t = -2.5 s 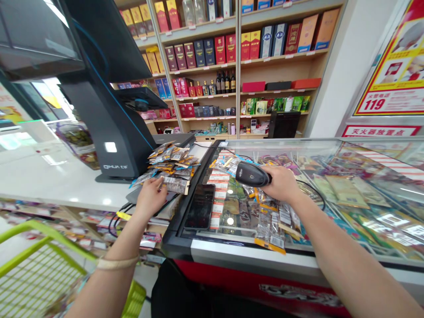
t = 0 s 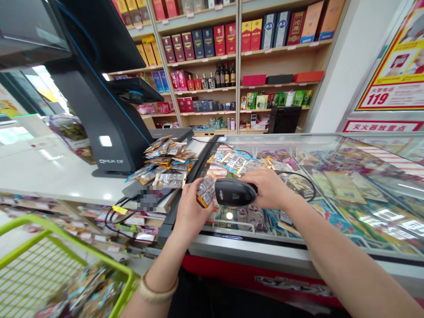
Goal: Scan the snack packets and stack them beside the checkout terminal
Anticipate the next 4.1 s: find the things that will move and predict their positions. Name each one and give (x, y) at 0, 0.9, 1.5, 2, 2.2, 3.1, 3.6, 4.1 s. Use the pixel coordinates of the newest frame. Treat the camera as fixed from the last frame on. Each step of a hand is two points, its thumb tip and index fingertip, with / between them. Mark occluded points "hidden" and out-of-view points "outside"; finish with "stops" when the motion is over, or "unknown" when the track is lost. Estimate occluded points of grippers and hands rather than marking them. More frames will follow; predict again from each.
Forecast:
black handheld barcode scanner: (235, 192) (248, 173) (260, 157) (259, 158) (250, 169) (245, 176) (261, 159) (265, 155)
clear snack packet with orange edges: (206, 191) (156, 174) (152, 178) (152, 178) (152, 178) hidden hidden hidden
clear silvery snack packet: hidden hidden (285, 215) (240, 206) (205, 190) (165, 172) (161, 165) hidden
left hand: (208, 201)/(204, 180) (163, 177)/(152, 170) (289, 221)/(275, 225) (229, 190)/(229, 196) (194, 181)/(194, 187) (146, 164)/(147, 165) (165, 164)/(162, 158) (261, 185)/(253, 191)
right hand: (245, 197)/(240, 191) (256, 181)/(249, 172) (266, 168)/(263, 159) (264, 169)/(261, 160) (256, 179)/(253, 172) (253, 183)/(246, 176) (265, 170)/(262, 162) (269, 166)/(267, 157)

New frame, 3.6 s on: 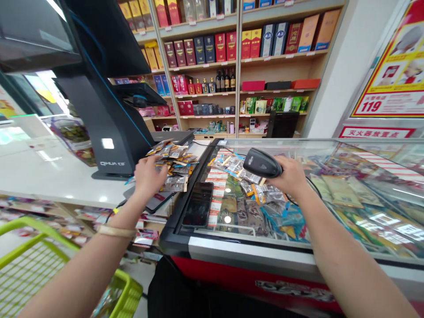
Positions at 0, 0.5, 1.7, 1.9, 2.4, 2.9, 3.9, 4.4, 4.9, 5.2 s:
black handheld barcode scanner: (262, 163) (266, 159) (249, 178) (251, 178) (254, 174) (262, 165) (253, 173) (253, 174) (255, 173) (262, 163)
clear snack packet with orange edges: (251, 177) (253, 175) (209, 182) (185, 177) (152, 168) (153, 167) hidden hidden hidden hidden
clear silvery snack packet: hidden hidden hidden hidden hidden (246, 183) (226, 165) (130, 159) (135, 170) hidden
left hand: (168, 167)/(165, 161) (262, 188)/(254, 195) (200, 177)/(193, 180) (172, 173)/(167, 175) (141, 167)/(139, 165) (232, 184)/(230, 185) (217, 172)/(212, 176) (119, 169)/(115, 166) (127, 172)/(120, 182) (156, 165)/(154, 167)
right hand: (267, 174)/(263, 166) (270, 170)/(268, 162) (258, 184)/(252, 179) (259, 184)/(251, 176) (260, 181)/(254, 173) (267, 175)/(263, 166) (260, 181)/(253, 174) (261, 182)/(254, 174) (262, 181)/(255, 173) (266, 174)/(263, 165)

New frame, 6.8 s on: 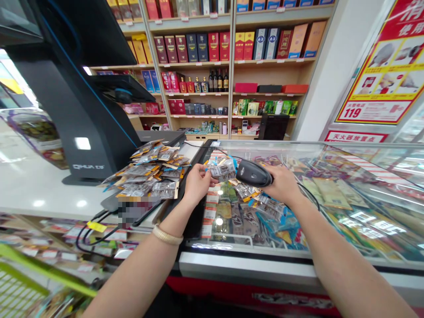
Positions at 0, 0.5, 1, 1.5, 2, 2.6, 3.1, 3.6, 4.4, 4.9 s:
clear snack packet with blue edges: (222, 167) (193, 161) (169, 177) (166, 179) (166, 179) (166, 179) (166, 179) (166, 179) hidden hidden
clear silvery snack packet: hidden hidden hidden hidden (228, 166) (227, 161) (221, 160) (160, 152) (148, 155) hidden
left hand: (211, 172)/(208, 171) (184, 167)/(177, 168) (154, 188)/(166, 185) (193, 177)/(199, 174) (223, 174)/(230, 159) (217, 164)/(220, 165) (215, 166)/(212, 168) (143, 157)/(145, 157) (187, 162)/(189, 159) (204, 175)/(211, 164)

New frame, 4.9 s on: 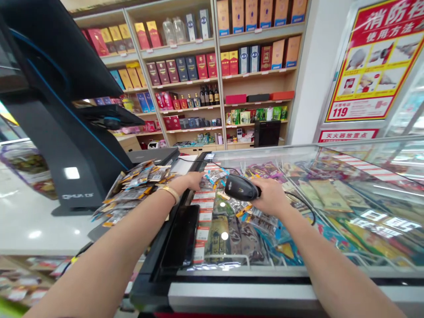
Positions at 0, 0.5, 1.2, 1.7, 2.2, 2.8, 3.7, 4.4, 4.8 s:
black handheld barcode scanner: (242, 188) (237, 191) (238, 191) (244, 185) (251, 178) (248, 179) (232, 193) (244, 183) (251, 177)
clear snack packet with orange edges: (208, 181) (199, 186) (167, 173) (114, 181) (111, 182) stops
clear snack packet with blue edges: hidden hidden hidden (215, 179) (217, 175) (218, 173) (208, 188) (124, 170) hidden
left hand: (199, 191)/(206, 178) (188, 194)/(196, 181) (159, 186)/(158, 170) (119, 171)/(111, 182) (213, 178)/(208, 168) (211, 183)/(211, 168) (203, 197)/(206, 173) (135, 168)/(120, 164) (206, 182)/(206, 170)
right hand: (251, 196)/(244, 189) (247, 200)/(241, 193) (248, 200)/(240, 191) (252, 194)/(247, 187) (256, 187)/(254, 179) (254, 189)/(252, 181) (243, 202)/(236, 193) (251, 193)/(247, 184) (256, 187)/(253, 178)

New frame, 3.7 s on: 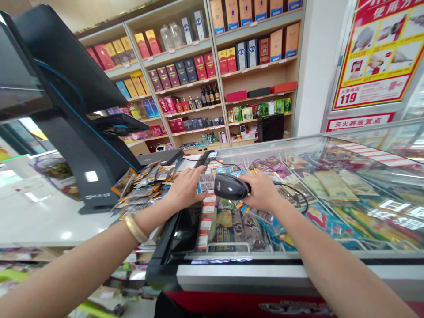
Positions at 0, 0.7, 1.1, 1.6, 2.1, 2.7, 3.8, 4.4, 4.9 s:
black handheld barcode scanner: (231, 186) (243, 176) (249, 170) (247, 172) (242, 177) (241, 180) (253, 166) (252, 166) (247, 175)
clear snack packet with blue edges: (207, 182) (134, 170) hidden hidden hidden hidden hidden hidden hidden
clear snack packet with blue edges: hidden (220, 172) (220, 172) (222, 173) (208, 175) (179, 169) hidden hidden hidden
clear silvery snack packet: hidden hidden hidden hidden hidden hidden (231, 181) (229, 176) (210, 174)
left hand: (206, 191)/(206, 170) (144, 169)/(131, 166) (208, 178)/(208, 167) (216, 175)/(217, 173) (204, 176)/(195, 181) (172, 174)/(170, 180) (215, 185)/(215, 170) (223, 187)/(227, 169) (202, 185)/(206, 168)
right hand: (242, 194)/(236, 187) (250, 185)/(246, 178) (254, 180)/(252, 172) (254, 182)/(252, 175) (251, 186)/(247, 180) (249, 187)/(245, 182) (258, 177)/(256, 168) (258, 176)/(257, 170) (254, 184)/(251, 178)

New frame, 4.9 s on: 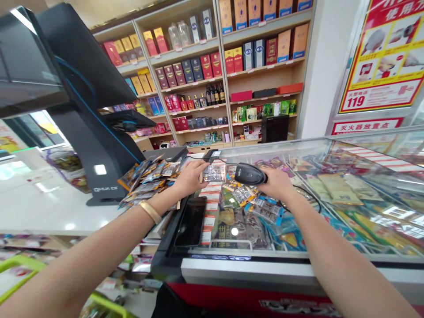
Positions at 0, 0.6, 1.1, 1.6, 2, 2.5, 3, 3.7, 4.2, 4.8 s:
black handheld barcode scanner: (250, 174) (251, 176) (253, 173) (253, 173) (251, 174) (245, 179) (240, 186) (245, 180) (248, 177) (252, 175)
clear silvery snack packet: (214, 172) (140, 160) hidden hidden hidden hidden hidden hidden hidden hidden
white and orange snack packet: hidden hidden (232, 185) (233, 182) (220, 184) (204, 182) (210, 194) (178, 187) (184, 187) (194, 191)
left hand: (206, 183)/(210, 166) (146, 160)/(135, 160) (174, 168)/(171, 160) (237, 189)/(230, 181) (214, 195)/(214, 179) (197, 182)/(203, 187) (200, 187)/(208, 196) (170, 193)/(171, 188) (180, 192)/(182, 189) (239, 196)/(239, 184)
right hand: (257, 183)/(254, 178) (258, 185)/(256, 179) (260, 182)/(257, 174) (260, 181)/(257, 175) (257, 182)/(255, 177) (252, 188)/(248, 181) (249, 192)/(243, 187) (253, 187)/(249, 182) (255, 186)/(250, 178) (258, 184)/(253, 175)

